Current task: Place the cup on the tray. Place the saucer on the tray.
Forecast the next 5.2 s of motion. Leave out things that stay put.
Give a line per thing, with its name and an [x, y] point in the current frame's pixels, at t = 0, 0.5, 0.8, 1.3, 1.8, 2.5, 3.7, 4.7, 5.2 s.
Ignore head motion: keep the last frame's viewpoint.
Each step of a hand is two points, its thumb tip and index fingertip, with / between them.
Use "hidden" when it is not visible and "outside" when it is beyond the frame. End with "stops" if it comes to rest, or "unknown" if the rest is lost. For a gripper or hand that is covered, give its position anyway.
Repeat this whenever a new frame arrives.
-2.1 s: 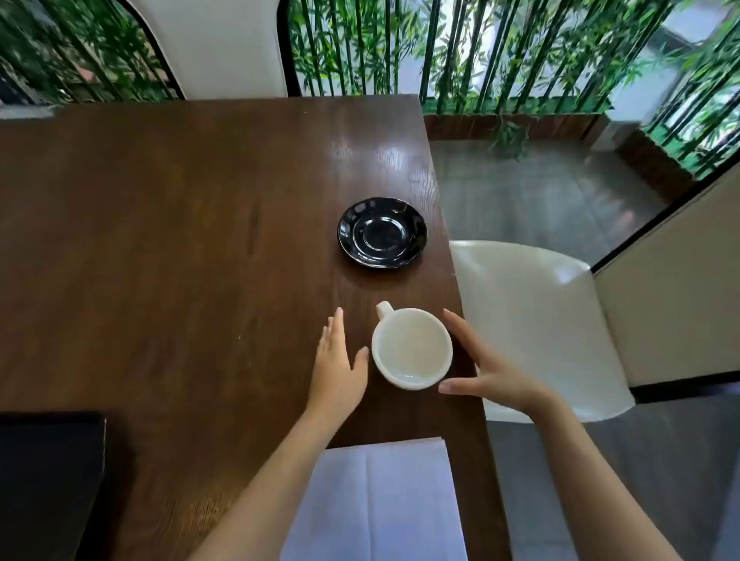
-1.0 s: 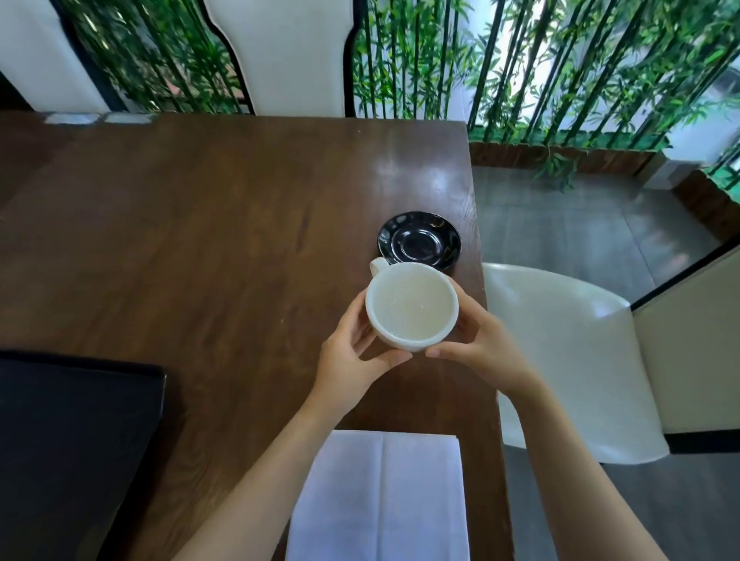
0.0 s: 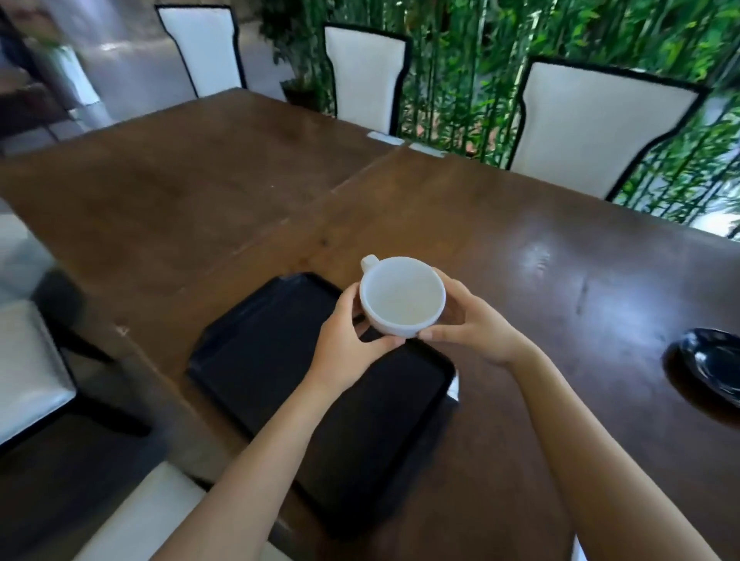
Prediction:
white cup: [402, 296] [319, 306] [317, 313] stops
left hand: [402, 338]/[374, 280] [330, 334]/[300, 299] [331, 341]/[299, 311] [341, 339]/[300, 318] [328, 352]/[291, 326] [430, 339]/[425, 315] [710, 361]/[676, 336] [689, 356]/[690, 323] [690, 358]/[689, 326]
right hand: [414, 334]/[414, 269] [335, 336]/[334, 290] [336, 342]/[325, 300] [351, 335]/[342, 295] [363, 328]/[353, 295] [515, 351]/[509, 321] outside outside outside

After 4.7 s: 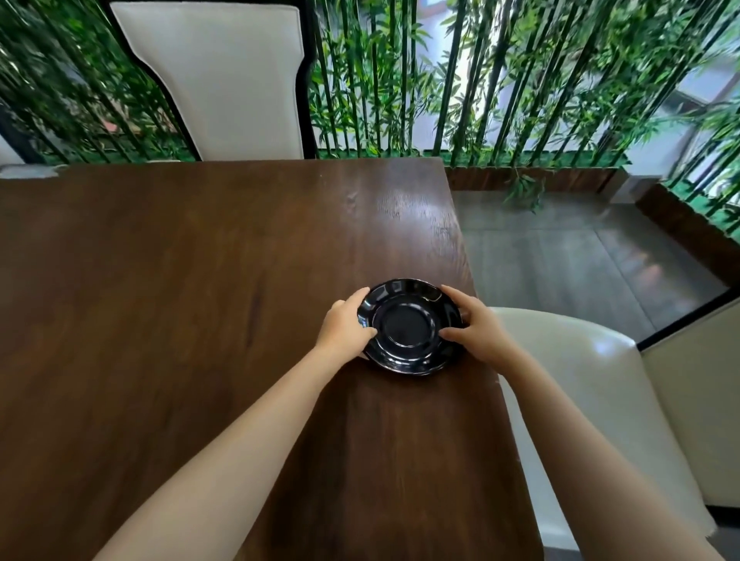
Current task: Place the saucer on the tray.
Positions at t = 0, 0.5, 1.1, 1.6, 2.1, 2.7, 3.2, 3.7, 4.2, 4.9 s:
black saucer: [408, 326] [408, 328] [379, 306] [136, 296] outside hidden hidden outside outside outside
left hand: [373, 328]/[364, 285] [370, 333]/[363, 291] [327, 314]/[322, 257] [43, 314]/[34, 214] outside unknown
right hand: [442, 335]/[440, 286] [450, 337]/[445, 292] [439, 317]/[426, 258] [260, 288]/[230, 193] outside unknown

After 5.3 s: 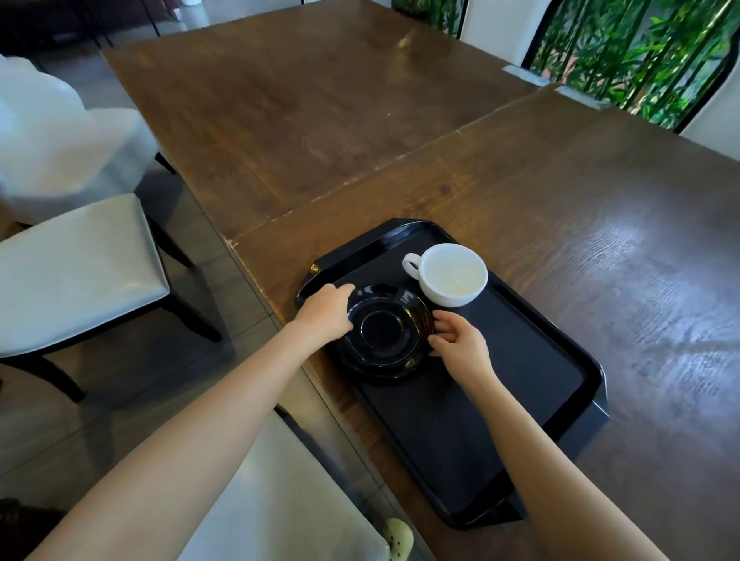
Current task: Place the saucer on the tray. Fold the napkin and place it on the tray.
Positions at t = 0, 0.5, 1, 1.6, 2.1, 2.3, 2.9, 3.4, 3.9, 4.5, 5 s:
black saucer: [383, 331] [399, 343] stops
left hand: [351, 323]/[351, 280] [404, 305]/[405, 292] [586, 385]/[592, 352] outside outside outside outside outside outside outside outside
right hand: [433, 337]/[434, 311] [487, 346]/[482, 336] [702, 443]/[674, 419] outside outside outside outside outside outside outside outside

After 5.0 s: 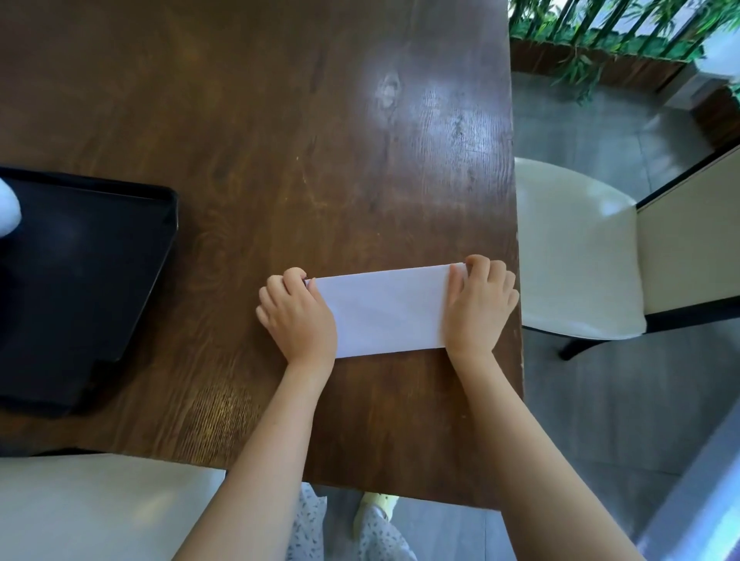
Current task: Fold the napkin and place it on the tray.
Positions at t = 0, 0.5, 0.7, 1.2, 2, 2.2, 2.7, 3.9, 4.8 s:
white cloth napkin: [391, 311] [391, 311] [390, 310] [393, 311] [393, 314] [387, 315] [390, 320] [392, 395] [426, 443]
left hand: [304, 287]/[300, 281] [368, 298]/[341, 262] [364, 300]/[339, 262] [359, 300]/[340, 262] [366, 305]/[332, 264] [354, 307]/[319, 267] [355, 304]/[329, 260] [438, 503]/[432, 448] [404, 409]/[415, 381]
right hand: [466, 271]/[472, 271] [469, 267]/[470, 267] [467, 259]/[469, 246] [378, 305]/[377, 263] [417, 300]/[421, 255] [416, 299]/[421, 254] [429, 316]/[435, 269] [475, 462]/[461, 418] [477, 422]/[476, 394]

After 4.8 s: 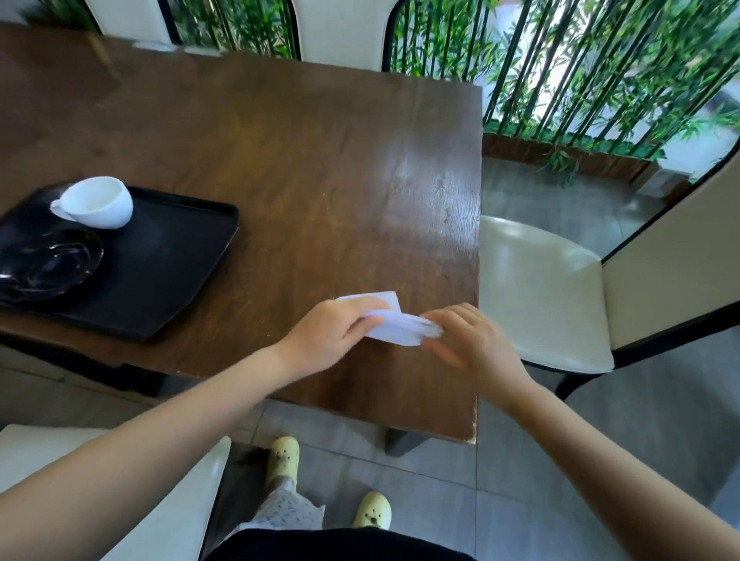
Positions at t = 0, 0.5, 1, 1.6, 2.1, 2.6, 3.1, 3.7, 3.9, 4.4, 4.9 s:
white cloth napkin: [387, 322] [378, 297] [365, 293] [373, 288] [387, 283] [390, 292] [389, 289] [360, 287] stops
left hand: [378, 314]/[387, 304] [376, 217]/[383, 230] [366, 225]/[368, 237] [364, 312]/[366, 284] [359, 338]/[370, 309] [401, 313]/[391, 278] [366, 313]/[348, 282] [333, 296]/[324, 276] [326, 299]/[316, 279] [317, 304]/[314, 278] [327, 295]/[323, 280]
right hand: [428, 340]/[428, 323] [426, 243]/[418, 237] [398, 243]/[395, 244] [404, 245]/[398, 245] [442, 257]/[440, 267] [446, 291]/[443, 302] [441, 269]/[439, 272] [371, 256]/[380, 257] [353, 264]/[362, 264] [338, 274]/[340, 287] [378, 271]/[373, 254]

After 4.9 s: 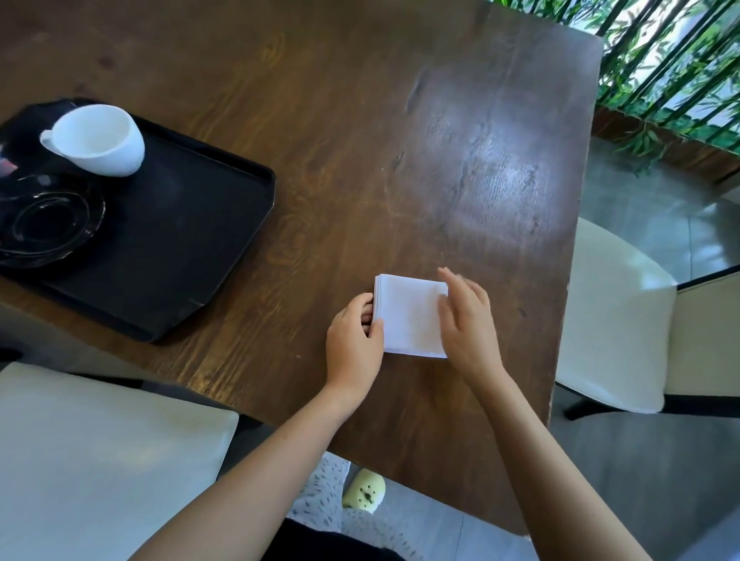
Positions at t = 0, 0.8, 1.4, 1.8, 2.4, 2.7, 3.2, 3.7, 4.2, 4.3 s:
white cloth napkin: [412, 316] [406, 317] [408, 318] [409, 316] [409, 329] [474, 256] [450, 211] [253, 190] [164, 218] [165, 225]
left hand: [376, 317]/[372, 293] [392, 303]/[395, 268] [394, 309]/[393, 270] [396, 307]/[396, 268] [429, 298]/[406, 301] [473, 221]/[450, 235] [403, 151]/[412, 175] [181, 196]/[199, 200] [110, 229]/[101, 221] [116, 241]/[121, 230]
right hand: [445, 297]/[441, 271] [406, 323]/[428, 280] [427, 325]/[438, 285] [425, 325]/[446, 283] [434, 336]/[450, 331] [522, 245]/[503, 261] [535, 156]/[516, 201] [313, 137]/[303, 175] [202, 195]/[204, 197] [203, 204]/[209, 209]

